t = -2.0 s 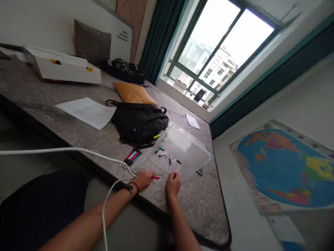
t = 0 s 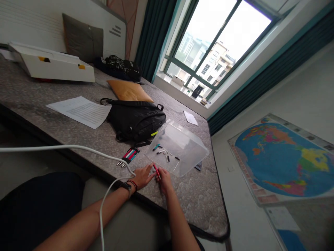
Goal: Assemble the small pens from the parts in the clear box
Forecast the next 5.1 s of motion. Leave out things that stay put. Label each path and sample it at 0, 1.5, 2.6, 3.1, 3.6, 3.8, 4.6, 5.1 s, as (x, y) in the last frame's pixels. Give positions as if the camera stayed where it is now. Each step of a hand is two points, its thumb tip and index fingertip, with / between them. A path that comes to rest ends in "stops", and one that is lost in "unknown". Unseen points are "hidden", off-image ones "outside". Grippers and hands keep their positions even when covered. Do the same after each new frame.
red pen barrel: (157, 172) (149, 167) (149, 166) (149, 166) (170, 162) (178, 164) stops
left hand: (154, 174)/(154, 163) (149, 174)/(151, 172) (151, 173)/(152, 172) (153, 174)/(154, 172) (175, 169)/(179, 162) (179, 168)/(181, 160) (135, 161)/(135, 158) (134, 160)/(132, 159)
right hand: (158, 168)/(156, 172) (160, 185)/(160, 186) (169, 184)/(168, 184) (174, 189)/(171, 186) stops

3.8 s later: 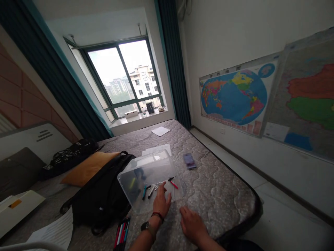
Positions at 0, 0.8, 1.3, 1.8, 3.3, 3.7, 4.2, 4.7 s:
teal pen: hidden hidden hidden (131, 229) (169, 224) (170, 222) (170, 223) (170, 226)
left hand: (169, 193)/(167, 183) (126, 238)/(127, 234) (124, 240)/(124, 238) (127, 239)/(126, 243) (166, 227)/(168, 223) (167, 229)/(170, 224) (167, 229)/(170, 225) (170, 229)/(170, 226)
right hand: (185, 220)/(180, 215) (184, 219)/(180, 215) (184, 219)/(180, 214) (184, 219)/(180, 214) (183, 219)/(182, 215) (174, 211)/(176, 222) (168, 213)/(175, 225) (169, 215)/(175, 225)

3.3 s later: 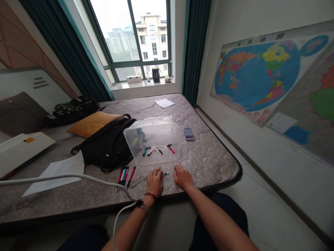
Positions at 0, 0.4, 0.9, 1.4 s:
right hand: (176, 173)/(175, 171) (170, 167)/(170, 174) (165, 167)/(169, 176) (165, 168)/(169, 176)

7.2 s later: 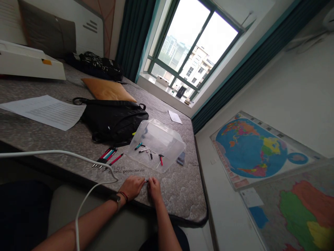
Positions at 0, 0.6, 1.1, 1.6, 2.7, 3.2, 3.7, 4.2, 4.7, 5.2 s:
teal pen: (146, 181) (145, 181) (145, 181) (145, 180) (111, 209) outside outside (124, 195) (132, 169) (131, 172)
left hand: (145, 181)/(143, 184) (145, 181)/(143, 183) (145, 181)/(143, 183) (144, 181)/(144, 180) (118, 206)/(114, 199) unknown

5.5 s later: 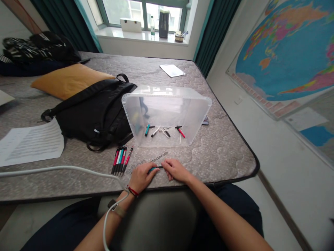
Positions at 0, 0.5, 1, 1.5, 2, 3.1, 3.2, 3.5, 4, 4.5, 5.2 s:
black pen grip section: (159, 167) (159, 165) (159, 164) (158, 163) (160, 165) (161, 164) (160, 163) (161, 164) (163, 162) (164, 162) (176, 150)
left hand: (158, 169)/(157, 168) (157, 168)/(156, 168) (156, 166)/(155, 167) (155, 165)/(154, 167) (157, 168)/(156, 168) (157, 168)/(157, 165) (156, 167)/(157, 166) (157, 168)/(157, 167) (157, 168)/(158, 166) (158, 168)/(158, 166) (153, 165)/(152, 164)
right hand: (161, 164)/(165, 171) (162, 163)/(165, 168) (165, 160)/(169, 167) (169, 155)/(169, 159) (163, 162)/(165, 168) (164, 161)/(167, 168) (163, 162)/(165, 165) (163, 163)/(164, 164) (162, 164)/(162, 161) (162, 165)/(163, 160) (177, 150)/(177, 148)

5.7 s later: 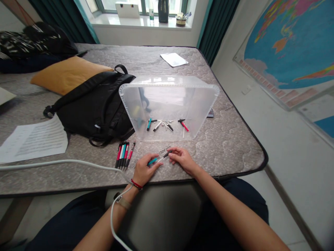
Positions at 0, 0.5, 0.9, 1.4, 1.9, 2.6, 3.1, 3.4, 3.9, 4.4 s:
teal pen: (153, 161) (151, 159) (149, 158) (156, 160) (158, 162) (149, 157) (159, 161) (159, 161) (151, 158) (145, 158)
black pen grip section: (166, 155) (175, 145) (181, 140) (178, 122) stops
thin white pen refill: (160, 159) (158, 152) (156, 150) (163, 156) (165, 158) (166, 159) (166, 159) (168, 158) (170, 155) (179, 148)
left hand: (161, 162)/(159, 157) (156, 158)/(157, 162) (154, 156)/(156, 160) (158, 160)/(160, 161) (160, 163)/(161, 161) (153, 156)/(152, 157) (161, 163)/(162, 162) (161, 162)/(161, 160) (155, 158)/(155, 158) (149, 156)/(151, 158)
right hand: (169, 155)/(167, 151) (178, 146)/(177, 144) (180, 145)/(180, 141) (168, 156)/(166, 155) (169, 156)/(169, 156) unknown

